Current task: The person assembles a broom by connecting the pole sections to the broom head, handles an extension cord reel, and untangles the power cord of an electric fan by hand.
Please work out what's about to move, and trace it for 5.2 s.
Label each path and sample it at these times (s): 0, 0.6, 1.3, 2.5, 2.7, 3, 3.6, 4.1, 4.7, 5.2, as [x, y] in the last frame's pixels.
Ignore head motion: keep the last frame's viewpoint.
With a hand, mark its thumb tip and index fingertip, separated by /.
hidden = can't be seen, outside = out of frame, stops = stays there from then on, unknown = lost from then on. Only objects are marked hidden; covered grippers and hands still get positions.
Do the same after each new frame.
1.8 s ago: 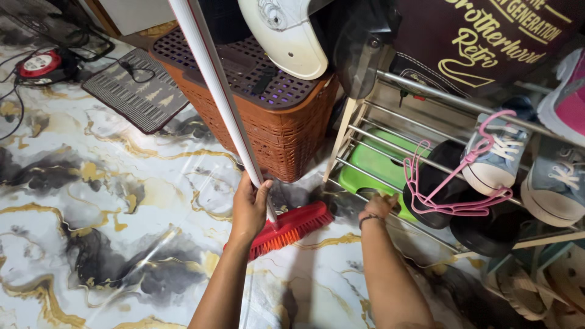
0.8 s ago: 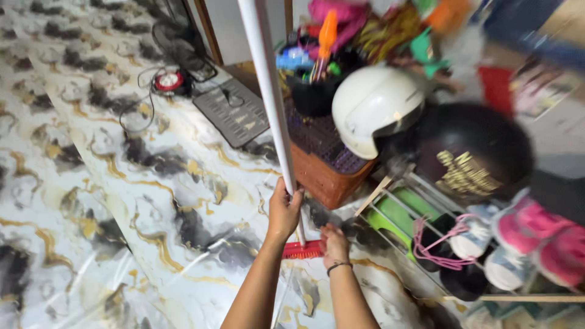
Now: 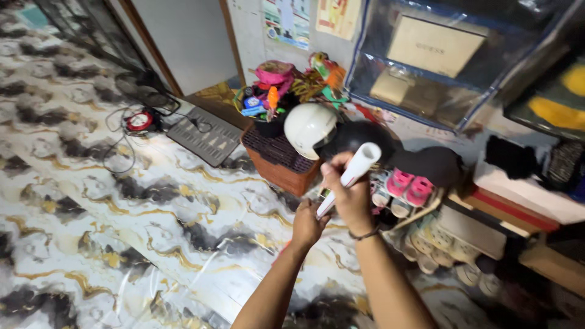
red broom with white pole: [326, 205] [359, 236] [275, 233] [172, 236] [148, 267] [102, 300] [71, 301] [44, 302] outside outside
left hand: [328, 218]/[324, 206] [375, 242]/[374, 242] [286, 230]/[285, 233] [205, 228]/[203, 232] [187, 257]/[189, 259] [136, 286]/[131, 291] [102, 291]/[99, 293] [86, 298]/[97, 301] outside outside
right hand: [325, 167]/[330, 168] [333, 208]/[348, 219] [267, 233]/[275, 239] [88, 191]/[118, 213] [50, 265]/[79, 267] [59, 303]/[74, 302] outside/[6, 309] outside outside outside

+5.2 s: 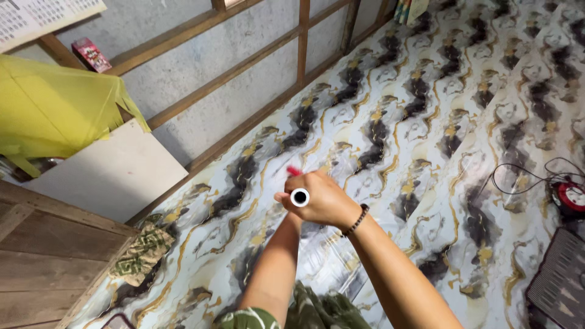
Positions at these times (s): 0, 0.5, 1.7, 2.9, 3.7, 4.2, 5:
red broom with white pole: [298, 196] [301, 169] [305, 93] [252, 69] [299, 82] [336, 105] [403, 180]
left hand: [322, 172]/[318, 174] [312, 170]/[308, 176] [315, 99]/[315, 104] [261, 95]/[261, 94] [319, 100]/[314, 102] [345, 132]/[342, 141] [410, 211]/[402, 215]
right hand: [276, 197]/[295, 202] [294, 129]/[303, 140] [292, 64]/[307, 70] [242, 24]/[245, 31] [281, 38]/[286, 49] [330, 41]/[332, 54] [423, 109]/[425, 123]

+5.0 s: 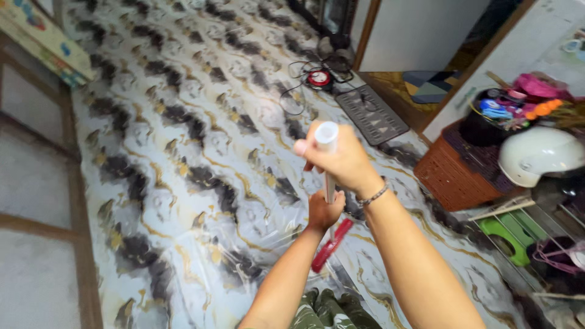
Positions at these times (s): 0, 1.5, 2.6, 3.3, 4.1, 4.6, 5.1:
red broom with white pole: [330, 189] [318, 108] [354, 114] [338, 91] [364, 82] [352, 107] [322, 155]
left hand: [341, 191]/[339, 198] [326, 128]/[323, 130] [355, 135]/[352, 137] [334, 105]/[331, 99] [348, 103]/[343, 95] [333, 124]/[330, 119] [318, 168]/[314, 177]
right hand: [301, 143]/[314, 150] [325, 46]/[328, 64] [364, 57]/[368, 74] [357, 46]/[361, 63] [397, 27]/[396, 44] [385, 53]/[390, 70] [325, 94]/[335, 101]

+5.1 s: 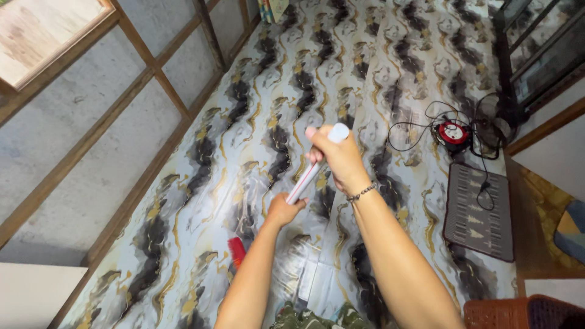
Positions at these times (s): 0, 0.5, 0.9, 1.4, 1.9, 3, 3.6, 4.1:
red broom with white pole: [298, 190] [311, 177] [318, 182] [362, 179] [325, 199] outside outside outside
left hand: [308, 202]/[301, 207] [323, 175]/[318, 176] [320, 188]/[317, 188] [354, 179]/[352, 180] [322, 189]/[321, 200] [244, 280]/[238, 293] outside outside
right hand: [310, 130]/[318, 146] [306, 169]/[318, 177] [326, 144]/[333, 151] [403, 139]/[407, 158] [343, 160]/[359, 183] outside outside outside

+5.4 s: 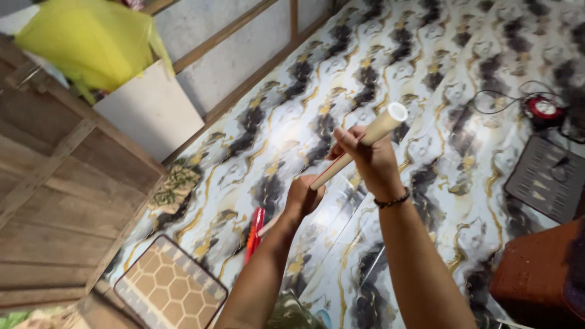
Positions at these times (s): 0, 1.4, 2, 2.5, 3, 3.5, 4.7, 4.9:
red broom with white pole: [324, 176] [314, 157] [332, 122] [361, 118] [388, 123] [456, 140] [484, 153] [539, 156]
left hand: [320, 186]/[318, 189] [317, 175]/[310, 180] [338, 141]/[331, 149] [374, 114]/[370, 121] [398, 129]/[399, 128] [458, 186]/[466, 180] [476, 174]/[476, 174] [525, 184]/[524, 181]
right hand: [339, 133]/[342, 153] [320, 114]/[322, 130] [330, 66]/[334, 87] [345, 100]/[352, 106] [382, 96]/[387, 104] [452, 80]/[453, 94] [521, 133]/[513, 137] outside

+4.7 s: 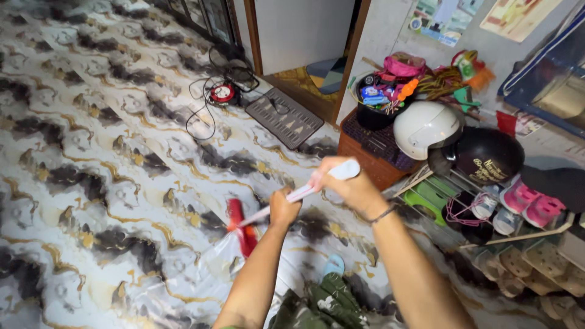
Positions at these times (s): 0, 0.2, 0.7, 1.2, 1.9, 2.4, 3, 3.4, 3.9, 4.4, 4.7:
red broom with white pole: [295, 196] [321, 158] [313, 136] [323, 96] [317, 59] [332, 59] [335, 57] [329, 58] [322, 40] [278, 60] [287, 17]
left hand: [297, 195]/[295, 194] [323, 165]/[318, 164] [320, 150]/[317, 147] [332, 105]/[332, 109] [324, 77]/[321, 79] [339, 77]/[338, 77] [337, 76]/[336, 76] [336, 74]/[332, 66] [331, 63]/[322, 53] [274, 81]/[272, 84] [292, 44]/[286, 44]
right hand: [316, 177]/[319, 185] [363, 114]/[368, 138] [319, 104]/[330, 117] [316, 60]/[321, 67] [320, 16]/[326, 27] [319, 34]/[334, 37] [327, 24]/[342, 25] [322, 24]/[334, 29] [307, 8]/[322, 15] [297, 7]/[298, 16] outside

